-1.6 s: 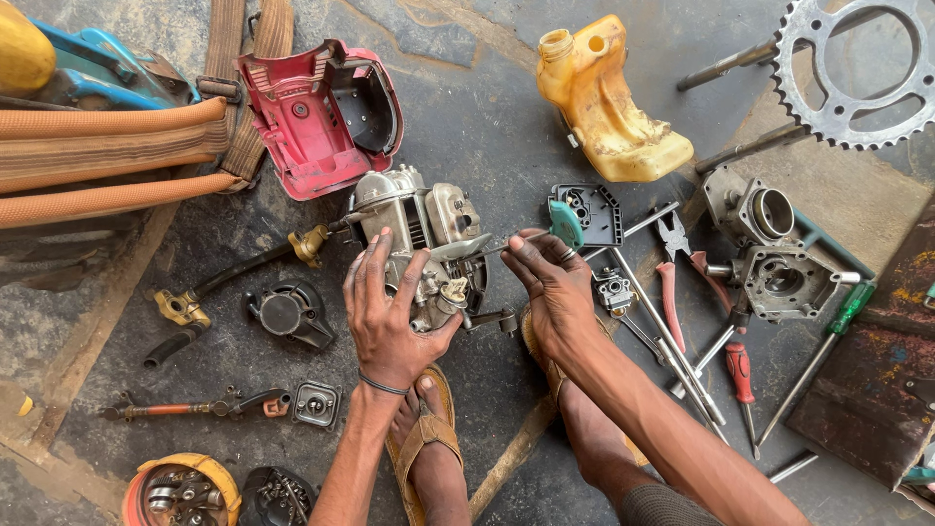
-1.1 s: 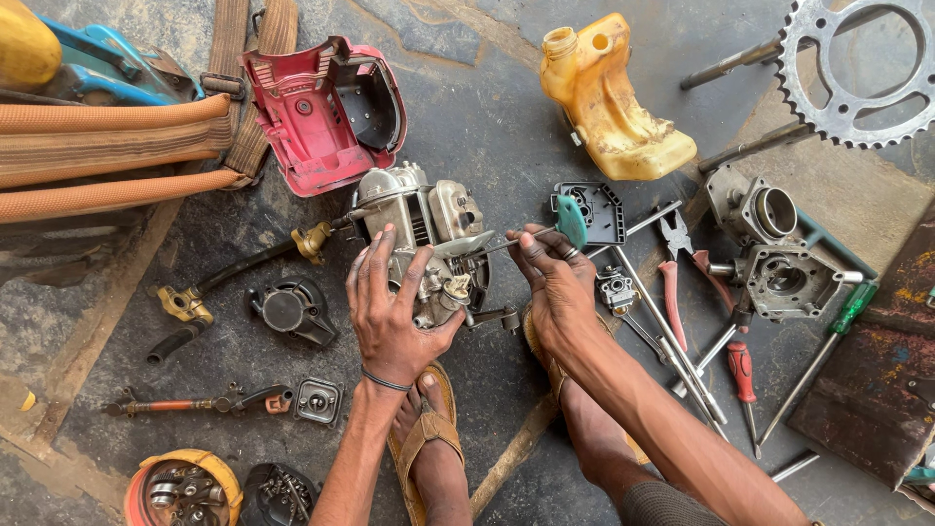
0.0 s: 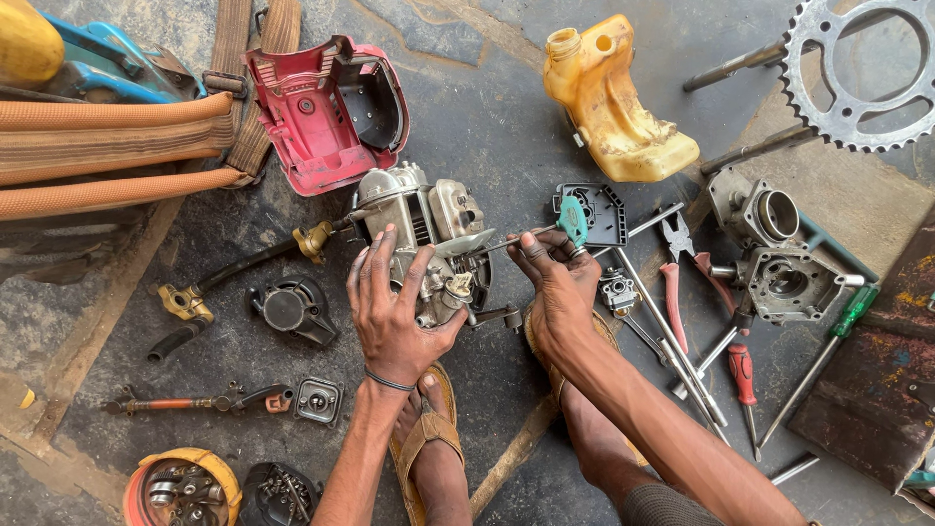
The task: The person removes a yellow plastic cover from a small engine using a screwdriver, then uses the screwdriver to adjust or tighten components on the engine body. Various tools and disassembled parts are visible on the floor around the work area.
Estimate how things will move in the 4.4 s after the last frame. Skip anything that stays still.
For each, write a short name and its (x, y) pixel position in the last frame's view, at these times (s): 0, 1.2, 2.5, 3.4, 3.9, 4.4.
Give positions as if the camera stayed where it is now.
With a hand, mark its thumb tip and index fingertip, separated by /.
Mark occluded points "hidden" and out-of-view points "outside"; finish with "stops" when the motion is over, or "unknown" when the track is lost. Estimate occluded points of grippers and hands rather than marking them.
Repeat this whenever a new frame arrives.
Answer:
right hand: (526, 239)/(532, 242) (519, 233)/(524, 224) (524, 233)/(527, 221) (516, 241)/(526, 220) (522, 232)/(527, 223) (519, 227)/(520, 219)

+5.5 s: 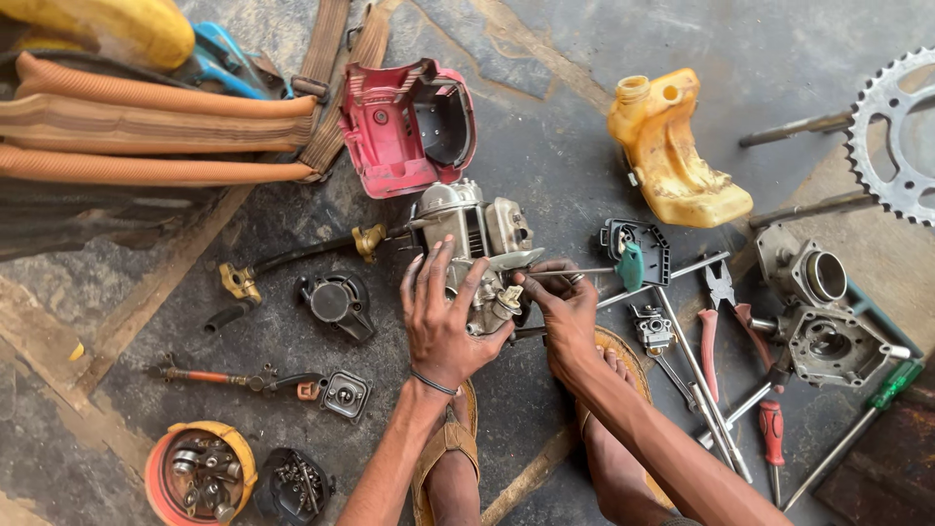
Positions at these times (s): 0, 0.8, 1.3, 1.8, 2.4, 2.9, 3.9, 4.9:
small silver metal engine: (472, 257) (462, 257) (462, 248) (453, 266) (453, 256) (439, 268) (477, 291) (510, 290)
teal T-handle screwdriver: (598, 270) (648, 268) (346, 322) (244, 435) outside (528, 438) (630, 390) (653, 338)
left hand: (511, 322)/(486, 259) (515, 325)/(480, 266) (518, 326)/(485, 267) (518, 327)/(480, 265) (514, 325)/(483, 259) (498, 329)/(461, 275) (483, 373)/(497, 320) (531, 322)/(536, 250)
right hand: (516, 280)/(530, 273) (579, 291)/(579, 285) (330, 439)/(327, 427) (270, 503)/(276, 495) (267, 468)/(290, 488) (587, 395)/(578, 388) (629, 418)/(605, 361) (647, 340)/(631, 332)

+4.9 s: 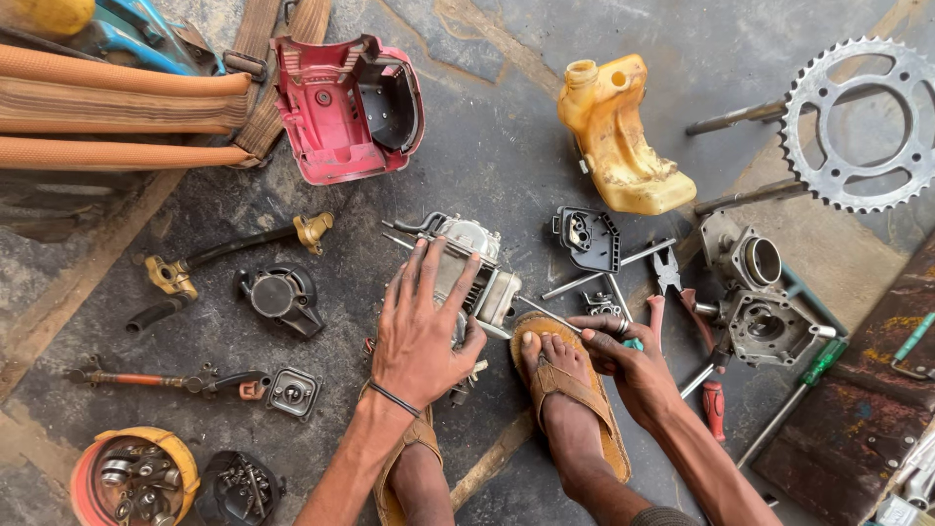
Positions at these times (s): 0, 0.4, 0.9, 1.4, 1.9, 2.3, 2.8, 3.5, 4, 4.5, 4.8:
teal T-handle screwdriver: (592, 332) (589, 339) (579, 336) (575, 346) (569, 340) (571, 339) (572, 338) (570, 343) (565, 348) (568, 355) (567, 356)
left hand: (472, 324)/(476, 250) (472, 325)/(484, 257) (472, 326)/(483, 257) (465, 331)/(479, 256) (464, 335)/(482, 270) (470, 339)/(483, 285) (474, 338)/(485, 288) (473, 337)/(491, 283) (466, 328)/(484, 287) (471, 329)/(488, 293) (499, 338)/(518, 301)
right hand: (586, 335)/(572, 326) (586, 345)/(574, 335) (581, 335)/(568, 327) (580, 349)/(558, 347) (569, 346)/(564, 354) (571, 341)/(568, 350) (568, 343)/(564, 352) (566, 347)/(560, 353) (560, 353)/(552, 355) (569, 371)/(563, 358) (572, 387)/(569, 345)

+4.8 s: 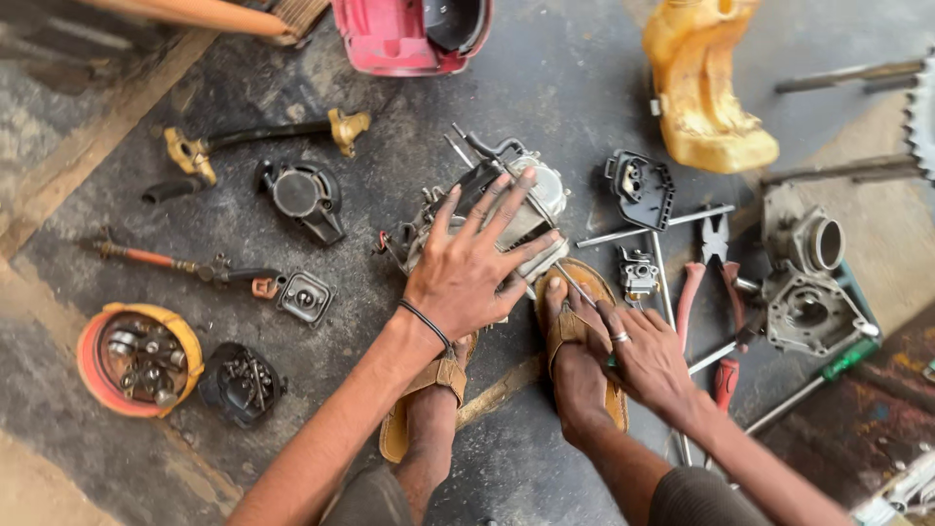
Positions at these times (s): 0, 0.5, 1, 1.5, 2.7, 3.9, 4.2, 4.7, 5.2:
small silver metal engine: (485, 226) (493, 214) (485, 213) (480, 210) (484, 207) (475, 207) stops
teal T-handle screwdriver: (593, 305) (598, 308) (607, 305) (604, 281) (612, 291) (616, 277) (609, 284) (614, 281) (608, 286)
left hand: (528, 275)/(556, 238) (526, 271)/(556, 227) (525, 268)/(543, 226) (517, 248)/(533, 215) (519, 247)/(534, 212) stops
right hand: (592, 337)/(597, 294) (619, 340)/(619, 307) (623, 330)/(637, 319) (624, 306)/(621, 282) (618, 320)/(634, 311) (639, 314)/(641, 292) (634, 321)/(635, 315) (644, 309)/(644, 297) (653, 319)/(642, 304)

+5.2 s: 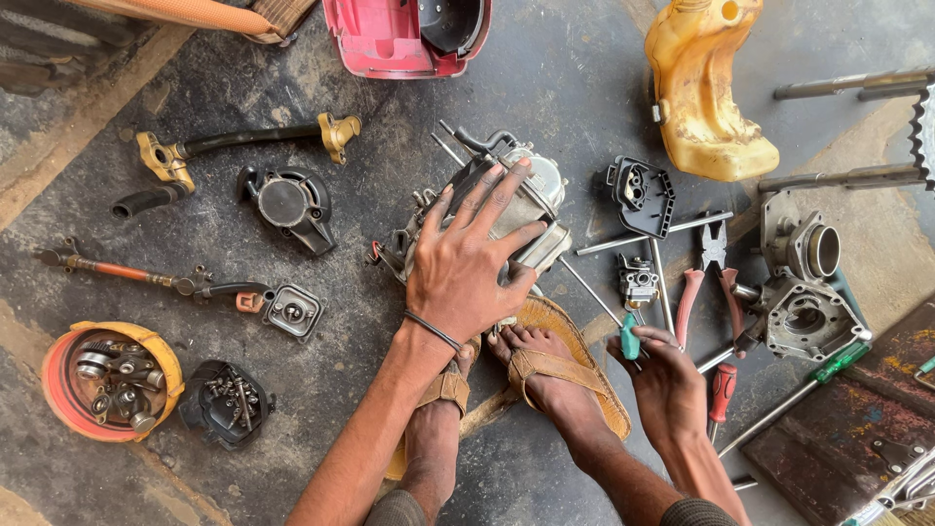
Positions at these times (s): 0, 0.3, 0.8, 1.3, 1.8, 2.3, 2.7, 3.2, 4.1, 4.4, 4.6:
small silver metal engine: (485, 221) (486, 222) (485, 219) (484, 219) (487, 218) (493, 219) (505, 226) (508, 237) (511, 239) (511, 241) (503, 240)
teal T-handle screwdriver: (606, 308) (611, 305) (610, 307) (599, 315) (554, 309) (612, 300) (662, 313) (625, 299) (615, 303) (619, 299) (611, 297)
left hand: (529, 270)/(543, 230) (527, 271)/(542, 233) (529, 270)/(541, 231) (528, 270)/(540, 231) (528, 268)/(540, 230) (522, 266)/(546, 229) (546, 255)/(569, 182) (571, 249)/(590, 181) (570, 248)/(590, 179) (569, 252)/(590, 181) (563, 256)/(583, 181)
right hand: (650, 346)/(640, 329) (642, 340)/(650, 322) (641, 345)/(644, 333) (638, 343)/(637, 331) (564, 352)/(559, 316) (600, 340)/(602, 312) (652, 316)/(642, 308) (658, 299)/(650, 296) (632, 306)/(630, 304) (625, 286)/(639, 300) (627, 286)/(637, 300)

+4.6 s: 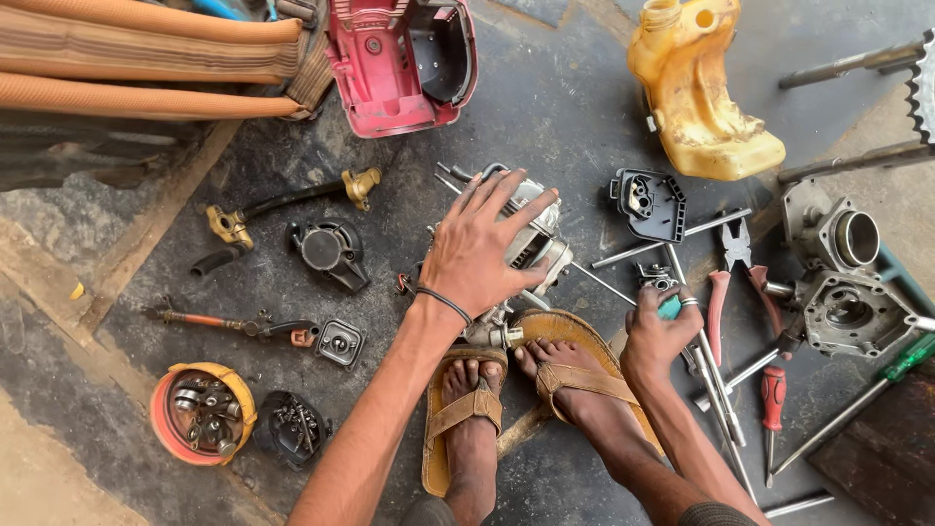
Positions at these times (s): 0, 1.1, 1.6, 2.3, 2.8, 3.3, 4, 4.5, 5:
small silver metal engine: (494, 254) (497, 274) (508, 275) (495, 265) (494, 264) (486, 264) (496, 262) stops
teal T-handle screwdriver: (631, 300) (639, 292) (652, 286) (626, 290) (613, 303) (607, 315) (608, 320) (587, 282) (667, 322)
left hand: (552, 261)/(556, 191) (527, 275)/(528, 196) (531, 269)/(531, 192) (527, 268)/(530, 189) (516, 268)/(531, 193) (510, 278)/(530, 201) (530, 275)/(552, 201) (534, 275)/(554, 200) (530, 267)/(547, 193)
right hand: (646, 287)/(658, 300) (668, 269)/(669, 293) (678, 260)/(679, 289) (631, 296)/(601, 281) (618, 304)/(603, 312) (603, 316)/(600, 335) (603, 362)/(628, 307) (579, 336)/(581, 305) (652, 338)/(641, 323)

